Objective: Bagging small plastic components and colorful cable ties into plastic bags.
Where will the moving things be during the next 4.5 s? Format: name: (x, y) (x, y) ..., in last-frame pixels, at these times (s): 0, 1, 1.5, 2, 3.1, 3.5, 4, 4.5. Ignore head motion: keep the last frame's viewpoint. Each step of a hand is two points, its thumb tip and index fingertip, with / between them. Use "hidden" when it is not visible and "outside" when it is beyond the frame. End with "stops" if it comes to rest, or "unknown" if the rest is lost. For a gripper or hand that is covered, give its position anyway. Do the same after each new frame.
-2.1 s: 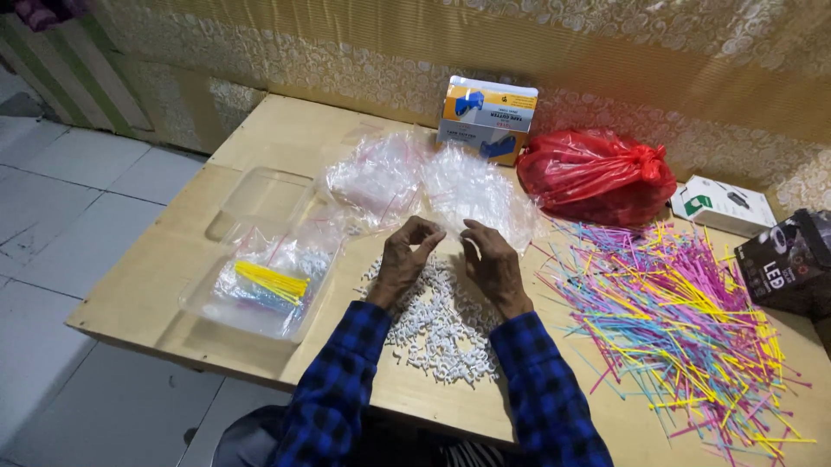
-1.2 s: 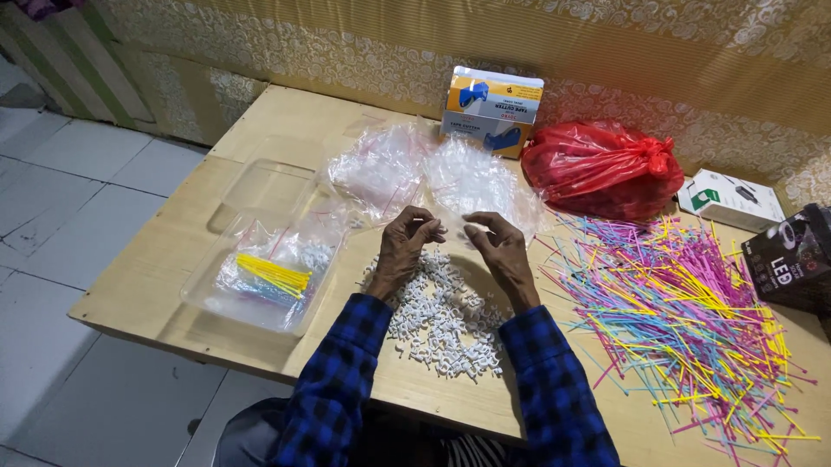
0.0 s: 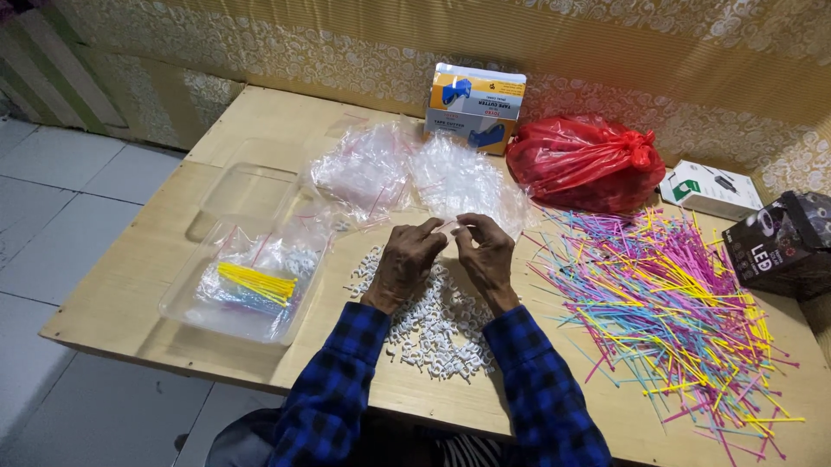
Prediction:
small clear zip bag: (449, 230) (443, 233) (430, 245) (383, 272) (392, 288) (398, 289) stops
left hand: (447, 246)/(444, 245) (446, 237)/(440, 238) (428, 241)/(429, 240) (380, 267)/(384, 260) (387, 281)/(385, 253) (401, 279)/(397, 259) (401, 280)/(401, 260) (405, 281)/(404, 276)
right hand: (461, 229)/(459, 219) (450, 239)/(446, 237) (436, 240)/(434, 232) (436, 289)/(441, 261) (433, 283)/(427, 270) (421, 264)/(416, 247) (413, 272)/(412, 254) (410, 266)/(409, 257)

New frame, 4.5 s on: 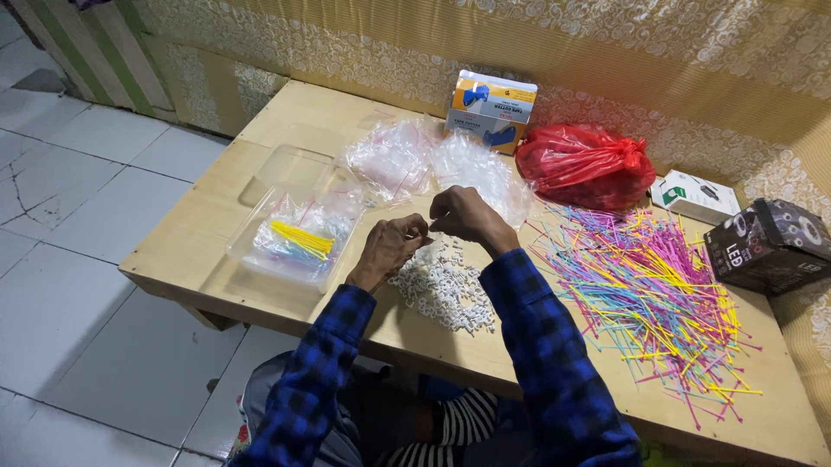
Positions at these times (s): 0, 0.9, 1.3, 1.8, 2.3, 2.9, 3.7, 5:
small clear zip bag: (423, 249) (414, 235) (414, 245) (423, 246) (424, 244) (435, 237) (432, 228) (445, 220)
left hand: (427, 240)/(426, 236) (417, 228)/(415, 220) (417, 235)/(416, 226) (428, 238)/(426, 229) (431, 234)/(425, 226) (441, 229)/(428, 210) (435, 206)/(431, 206) (452, 227)/(441, 209)
right hand: (431, 229)/(431, 223) (448, 267)/(441, 262) (454, 251)/(446, 246) (435, 218)/(431, 213) (443, 224)/(442, 212) (437, 228)/(437, 228) (437, 224)/(440, 218) (455, 208)/(450, 212)

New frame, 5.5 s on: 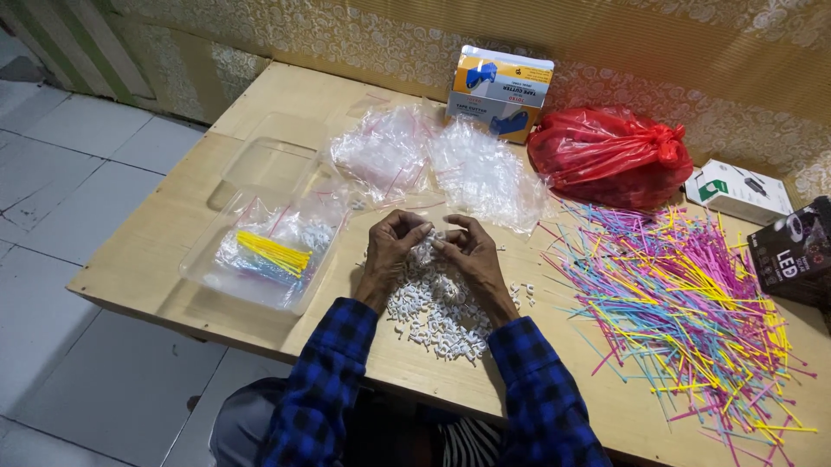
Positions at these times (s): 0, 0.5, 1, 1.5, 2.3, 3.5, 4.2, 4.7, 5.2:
small clear zip bag: (430, 246) (425, 242) (387, 222) (263, 217) (256, 219) stops
clear plastic zip bag: hidden hidden hidden hidden hidden hidden (495, 227) (506, 236) (509, 244)
left hand: (432, 224)/(424, 220) (423, 218)/(417, 220) (373, 216)/(360, 205) (253, 208)/(229, 198) (238, 219)/(223, 199) (411, 230)/(413, 218) (485, 217)/(470, 219) (487, 215)/(477, 209) (505, 222)/(460, 184)
right hand: (435, 243)/(445, 216) (440, 241)/(450, 219) (399, 227)/(408, 205) (288, 210)/(288, 195) (286, 234)/(272, 229) (466, 214)/(475, 191) (514, 220)/(507, 217) (529, 229)/(530, 220) (526, 230)/(525, 233)

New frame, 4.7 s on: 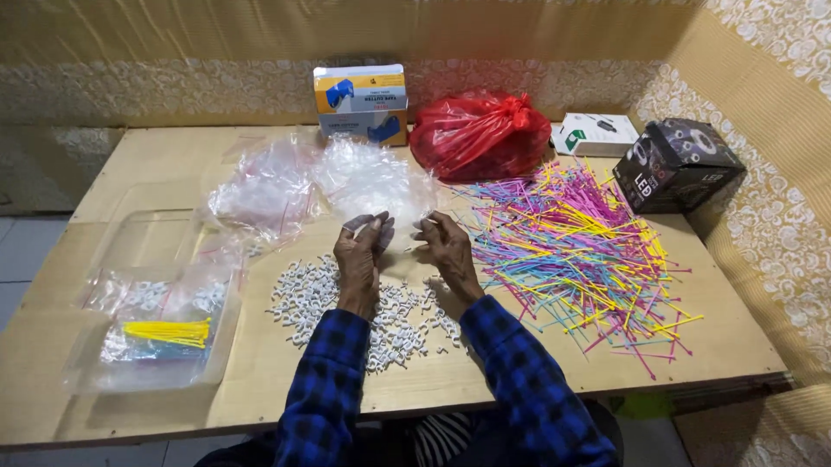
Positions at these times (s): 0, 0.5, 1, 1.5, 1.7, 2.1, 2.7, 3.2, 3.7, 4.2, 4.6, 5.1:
clear plastic zip bag: (405, 235) (411, 241) (414, 246) (404, 237) (406, 238) (408, 248) (406, 257) (436, 273) (456, 286) (462, 285) (463, 285) (464, 291)
left hand: (380, 221)/(371, 217) (399, 222)/(340, 199) (414, 239)/(405, 232) (393, 227)/(392, 227) (391, 226)/(391, 228) (403, 229)/(400, 233) (395, 233)/(394, 231) (429, 255)/(427, 259) (440, 263)/(436, 267) (447, 265)/(443, 269) stops
right hand: (422, 221)/(423, 212) (422, 223)/(423, 226) (417, 226)/(413, 224) (418, 225)/(426, 213) (417, 232)/(421, 221) (420, 242)/(407, 236) (411, 252)/(410, 253) (446, 269)/(441, 258) (563, 246)/(555, 242) (548, 240)/(545, 230) (542, 248)/(536, 246) (526, 253)/(522, 246)

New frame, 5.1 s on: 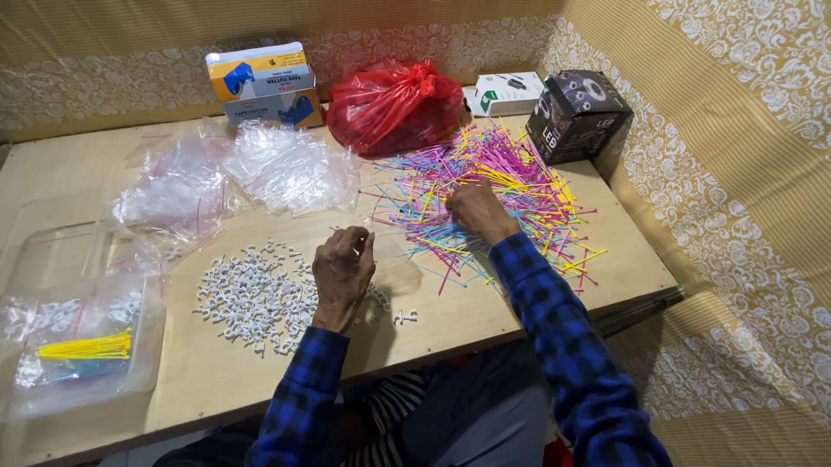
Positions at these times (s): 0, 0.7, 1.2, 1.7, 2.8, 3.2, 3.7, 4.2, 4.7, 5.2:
clear plastic zip bag: (392, 257) (392, 256) (391, 258) (389, 257) (387, 250) (387, 237) (390, 231) (391, 229) (395, 218) (397, 210)
left hand: (372, 236)/(369, 240) (374, 235)/(370, 240) (371, 236)/(366, 240) (369, 236)/(365, 242) (367, 233)/(363, 237) (370, 225)/(366, 229) (373, 224)/(369, 229) (375, 223)/(372, 228) (376, 216)/(374, 221) (379, 206)/(374, 210)
right hand: (459, 214)/(454, 208) (458, 213)/(451, 207) (446, 222)/(440, 217) (443, 231)/(425, 221) (440, 221)/(435, 214) (418, 219)/(407, 215) (455, 213)/(446, 212) (458, 204)/(454, 202) (454, 211)/(443, 195) (467, 217)/(461, 214)

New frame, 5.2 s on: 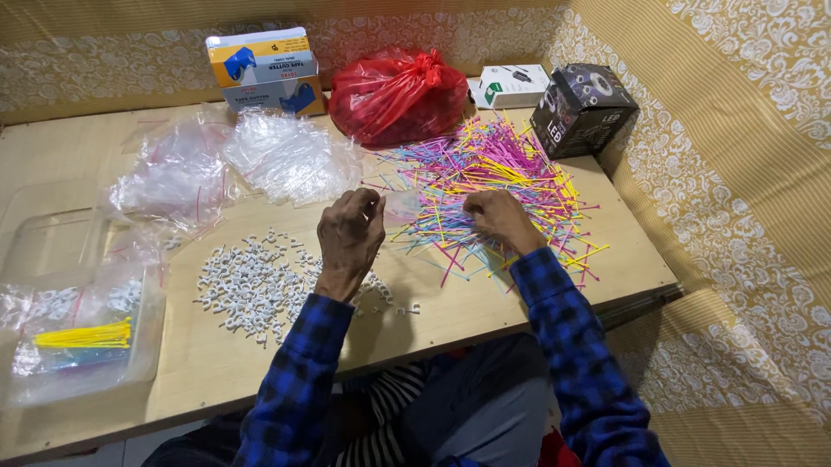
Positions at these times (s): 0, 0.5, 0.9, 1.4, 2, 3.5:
right hand: (471, 212)/(464, 209) (466, 208)/(459, 203) (445, 205)/(443, 202) (459, 221)/(457, 222) (463, 203)/(457, 196) (463, 215)/(461, 207)

